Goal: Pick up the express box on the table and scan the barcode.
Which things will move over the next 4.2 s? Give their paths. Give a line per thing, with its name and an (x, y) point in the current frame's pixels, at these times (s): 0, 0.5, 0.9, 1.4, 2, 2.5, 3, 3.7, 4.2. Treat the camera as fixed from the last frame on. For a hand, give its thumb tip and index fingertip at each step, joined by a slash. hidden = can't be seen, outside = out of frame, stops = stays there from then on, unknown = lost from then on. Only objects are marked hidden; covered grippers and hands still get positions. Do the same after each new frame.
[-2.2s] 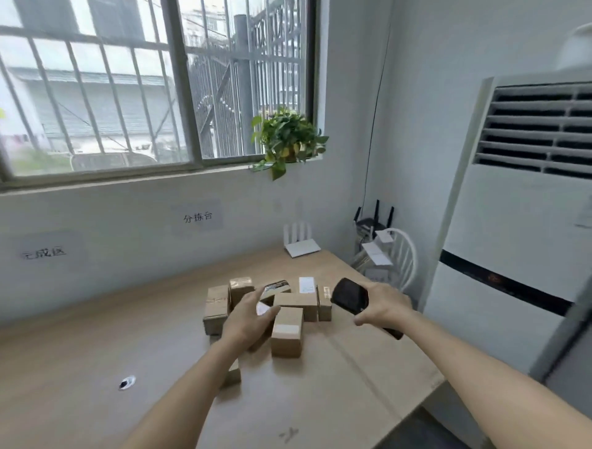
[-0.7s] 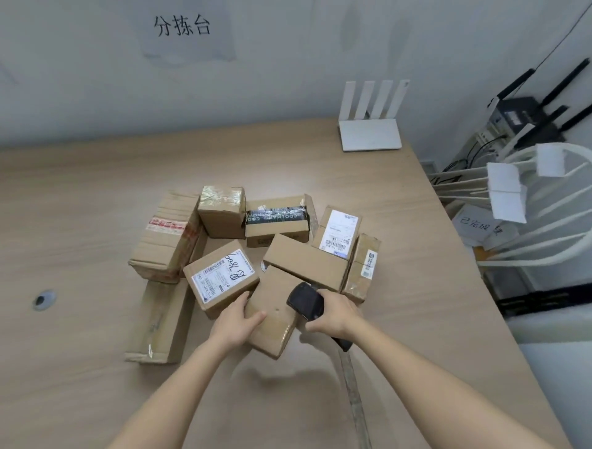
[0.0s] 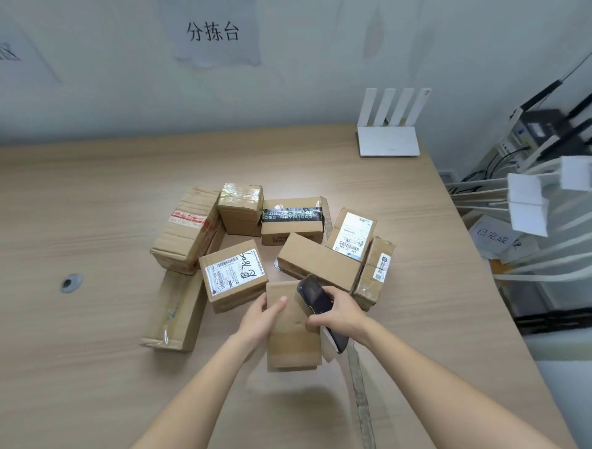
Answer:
black handheld barcode scanner: (320, 306) (311, 412) outside hidden hidden hidden hidden hidden hidden
cardboard box with label marked 0525: (293, 326) (258, 375) outside hidden hidden hidden hidden hidden hidden
left hand: (285, 297)/(275, 291) (231, 378)/(214, 362) outside unknown
right hand: (307, 327)/(314, 296) (273, 444)/(300, 377) outside unknown

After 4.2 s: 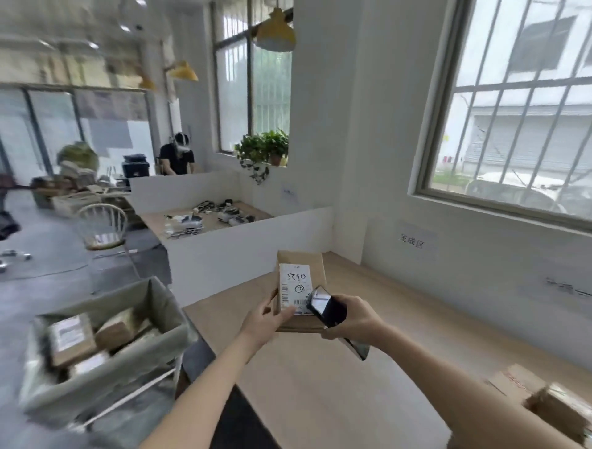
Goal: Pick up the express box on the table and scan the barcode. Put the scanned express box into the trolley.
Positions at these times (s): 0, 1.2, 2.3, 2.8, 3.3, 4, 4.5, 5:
black handheld barcode scanner: (333, 316) (134, 281) (154, 298) (156, 296) (169, 274) (251, 266) (453, 359) outside
cardboard box with label marked 0525: (301, 290) (113, 285) (141, 303) (142, 306) (141, 308) (141, 308) hidden hidden
left hand: (297, 307)/(285, 290) (105, 282)/(93, 279) (134, 304)/(128, 300) (132, 306)/(123, 304) (131, 284)/(125, 275) (208, 269)/(208, 250) (370, 329)/(368, 295) outside
right hand: (325, 338)/(330, 319) (126, 295)/(132, 284) (151, 305)/(154, 299) (154, 302)/(156, 295) (163, 282)/(168, 274) (239, 280)/(254, 264) (436, 381)/(459, 359) outside

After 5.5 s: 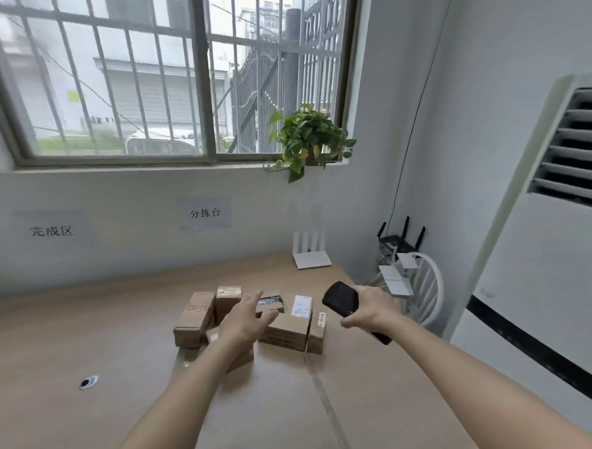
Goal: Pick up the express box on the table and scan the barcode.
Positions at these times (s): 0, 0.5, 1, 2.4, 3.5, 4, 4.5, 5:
black handheld barcode scanner: (349, 305) (339, 285) (352, 305) (359, 302) (326, 251) (328, 244) (338, 246) (338, 255)
narrow taped cardboard box with barcode sticker: (317, 331) (317, 331) (317, 331) (322, 302) (267, 249) (257, 245) (266, 251) (260, 267)
left hand: (277, 309)/(261, 287) (290, 292)/(279, 280) (320, 313)/(311, 306) (327, 308)/(317, 297) (269, 266)/(256, 243) (256, 266)/(244, 240) (264, 276)/(250, 244) (259, 297)/(239, 261)
right hand: (338, 324)/(346, 304) (332, 296)/(342, 286) (348, 314)/(354, 309) (359, 309)/(361, 302) (326, 267)/(327, 245) (328, 262)/(328, 235) (340, 266)/(339, 237) (343, 277)/(336, 245)

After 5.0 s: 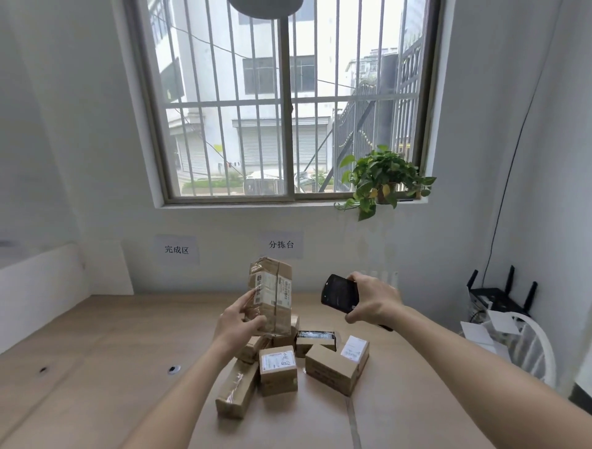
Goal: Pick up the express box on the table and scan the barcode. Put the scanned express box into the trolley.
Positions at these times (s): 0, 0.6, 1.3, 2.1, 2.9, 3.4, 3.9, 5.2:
black handheld barcode scanner: (347, 296) (194, 323) outside outside outside outside outside (121, 362)
narrow taped cardboard box with barcode sticker: (270, 296) (97, 335) outside hidden hidden hidden hidden hidden
left hand: (265, 322)/(256, 289) (89, 370)/(87, 330) outside unknown
right hand: (347, 319)/(348, 286) (190, 350)/(195, 313) outside unknown

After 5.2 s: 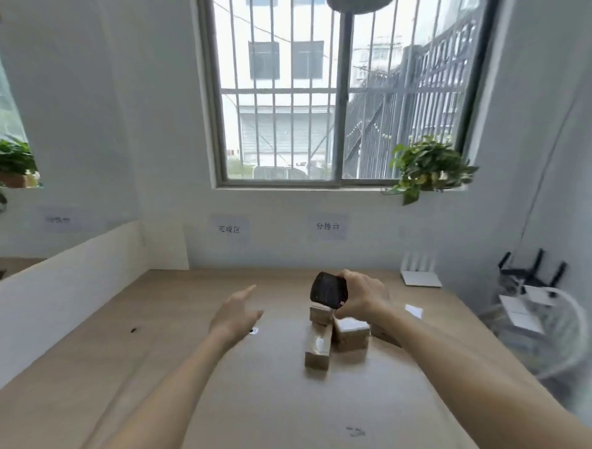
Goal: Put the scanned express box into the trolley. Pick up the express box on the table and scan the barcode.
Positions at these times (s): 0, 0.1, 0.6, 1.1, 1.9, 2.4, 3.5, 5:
black handheld barcode scanner: (332, 292) (366, 293) (505, 307) (493, 295) (434, 305) (419, 315) (431, 298) (529, 297)
long cardboard box with handwritten white label: hidden (395, 332) (395, 332) (395, 332) (395, 332) (395, 332) (401, 306) (465, 291)
left hand: (261, 310)/(253, 285) (295, 307)/(286, 283) (414, 301)/(401, 280) (418, 290)/(407, 275) (392, 303)/(383, 296) (389, 311)/(381, 305) (396, 286)/(384, 286) (464, 275)/(443, 269)
right hand: (335, 311)/(336, 282) (370, 312)/(370, 284) (501, 325)/(498, 297) (490, 309)/(495, 294) (433, 312)/(437, 304) (421, 321)/(421, 316) (424, 302)/(431, 298) (519, 306)/(517, 290)

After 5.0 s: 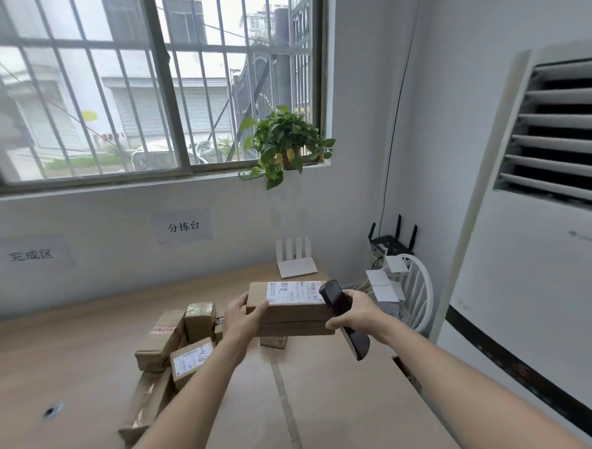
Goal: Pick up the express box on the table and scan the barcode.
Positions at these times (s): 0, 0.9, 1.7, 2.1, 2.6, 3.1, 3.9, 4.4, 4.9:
black handheld barcode scanner: (342, 313) (325, 317) (299, 285) (286, 286) (225, 299) outside hidden hidden hidden
long cardboard box with handwritten white label: (290, 307) (266, 314) (208, 304) (183, 312) (117, 333) outside hidden hidden hidden
left hand: (268, 300)/(250, 291) (240, 315)/(219, 295) (167, 312)/(145, 293) (136, 324)/(111, 304) (46, 357)/(15, 337) outside unknown
right hand: (328, 332)/(333, 303) (314, 343)/(319, 312) (301, 311)/(297, 276) (288, 312)/(279, 276) (224, 333)/(218, 296) outside unknown

